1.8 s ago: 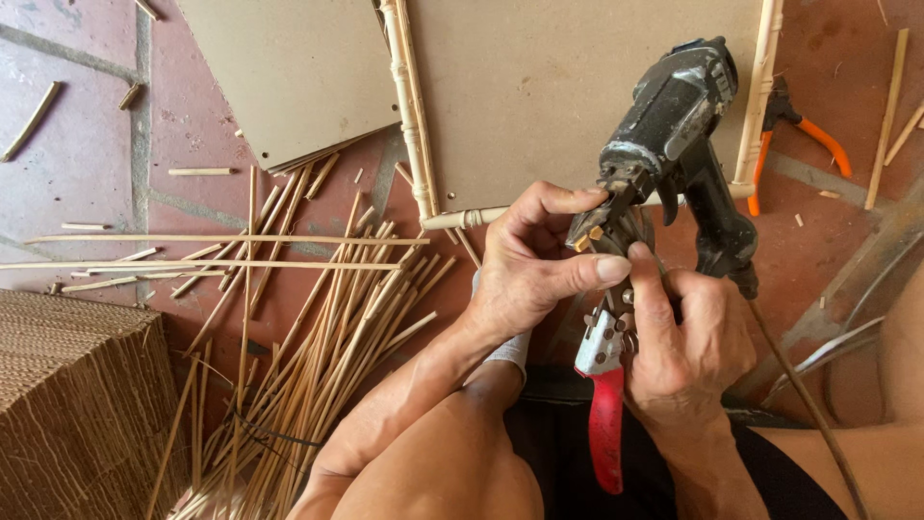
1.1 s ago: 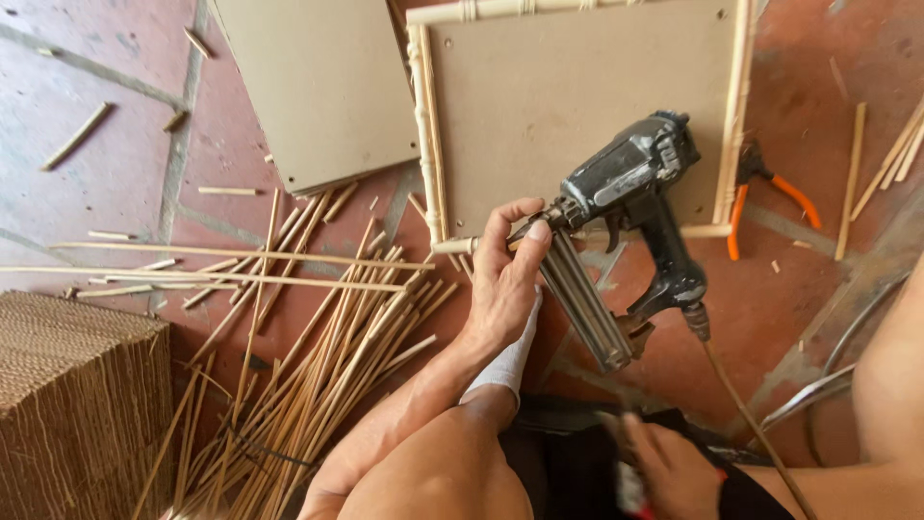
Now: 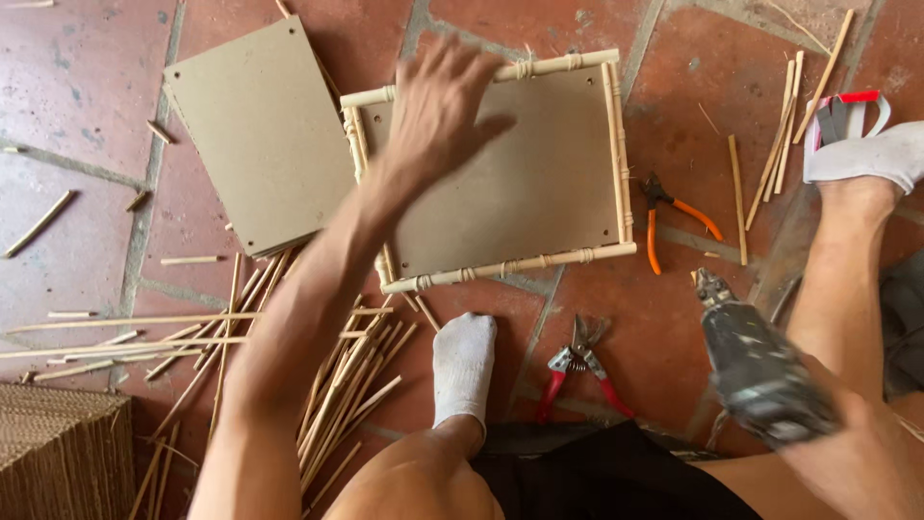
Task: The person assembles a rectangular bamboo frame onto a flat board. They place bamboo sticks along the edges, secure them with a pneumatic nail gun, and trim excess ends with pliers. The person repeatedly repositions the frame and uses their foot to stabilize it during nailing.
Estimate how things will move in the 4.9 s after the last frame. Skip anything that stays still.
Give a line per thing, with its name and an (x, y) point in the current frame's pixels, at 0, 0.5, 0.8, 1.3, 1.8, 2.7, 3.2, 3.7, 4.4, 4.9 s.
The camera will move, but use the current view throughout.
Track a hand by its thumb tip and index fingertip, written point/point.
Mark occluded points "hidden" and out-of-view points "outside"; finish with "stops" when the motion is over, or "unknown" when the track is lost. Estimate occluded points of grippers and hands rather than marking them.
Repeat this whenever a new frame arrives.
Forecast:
bamboo frame with board base: (494, 173) (509, 157) (540, 210) (542, 219) (543, 220) (543, 214) (546, 214) (544, 211) (539, 204) (539, 203)
black pneumatic nail gun: (768, 368) (722, 305) (679, 221) (662, 191) (642, 175) (653, 163) (613, 161) (621, 164) (627, 152) (637, 147)
left hand: (518, 121)/(504, 51) (454, 60)/(443, 92) (458, 182)/(441, 188) (559, 110)/(549, 98) (559, 109)/(552, 93) (548, 98)/(541, 91) (530, 86)/(521, 85) (521, 80)/(515, 78) (506, 80)/(507, 78) (515, 83)/(514, 78)
right hand: outside/(895, 73) (709, 279)/(743, 236) (677, 243)/(699, 209) (650, 213)/(667, 177) (629, 187)/(656, 177) (631, 198)/(653, 142) (604, 180)/(620, 150) (609, 195)/(624, 155) (624, 192)/(636, 131) (652, 193)/(648, 120)

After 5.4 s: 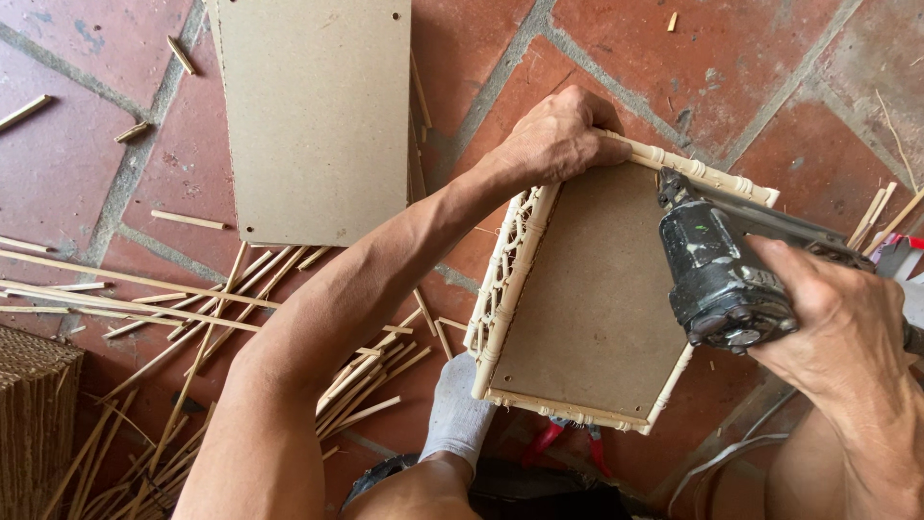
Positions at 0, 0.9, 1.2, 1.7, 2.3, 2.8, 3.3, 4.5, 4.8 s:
bamboo frame with board base: (606, 283) (609, 282) (610, 282) (612, 282) (608, 276) (598, 277) (610, 276) (590, 240) (588, 240)
black pneumatic nail gun: (729, 267) (745, 294) (769, 281) (772, 279) (708, 452) (682, 451) (688, 474) stops
orange-handled pliers: (766, 379) (766, 379) (766, 379) (766, 379) (766, 379) (766, 379) hidden (723, 404) (703, 395)
left hand: (627, 152)/(615, 139) (621, 151)/(617, 141) (622, 151)/(618, 141) (625, 152)/(618, 142) (614, 131)/(609, 119) (550, 201)/(537, 189) (700, 247)/(689, 208) (567, 377)/(613, 364) (577, 383)/(614, 364)
right hand: (718, 316)/(749, 240) (731, 331)/(755, 277) (762, 326)/(784, 262) (762, 318)/(789, 264) (686, 463)/(714, 421) (627, 454)/(671, 419) (693, 329)/(724, 317) (700, 405)/(699, 361) (644, 401)/(638, 360)

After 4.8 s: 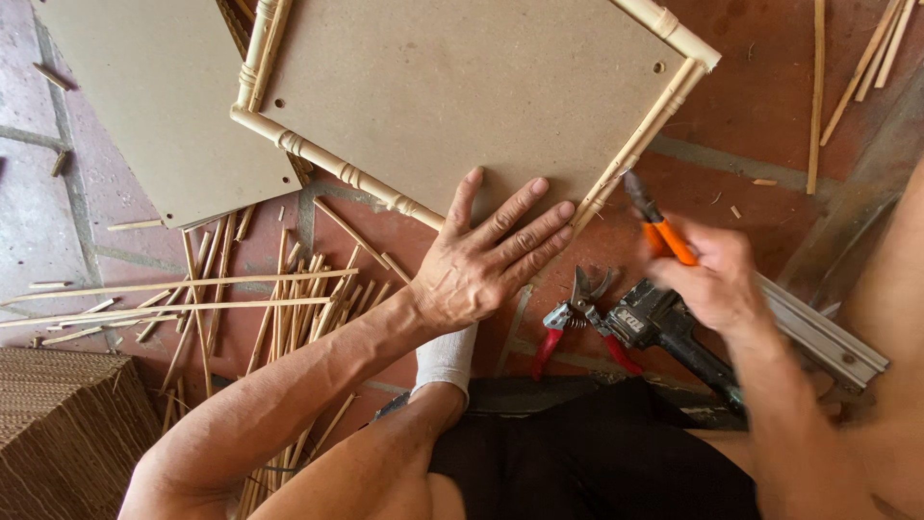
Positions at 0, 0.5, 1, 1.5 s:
bamboo frame with board base: (469, 79) (469, 79) (468, 73) (558, 87)
orange-handled pliers: (658, 225) (711, 175) (743, 199) (743, 199)
left hand: (539, 265)/(572, 229) (495, 247)/(548, 220) (458, 222)/(503, 199) (369, 107)/outside
right hand: (649, 267)/(627, 219) (662, 200)/(713, 159) (591, 200)/(613, 178) (917, 252)/outside

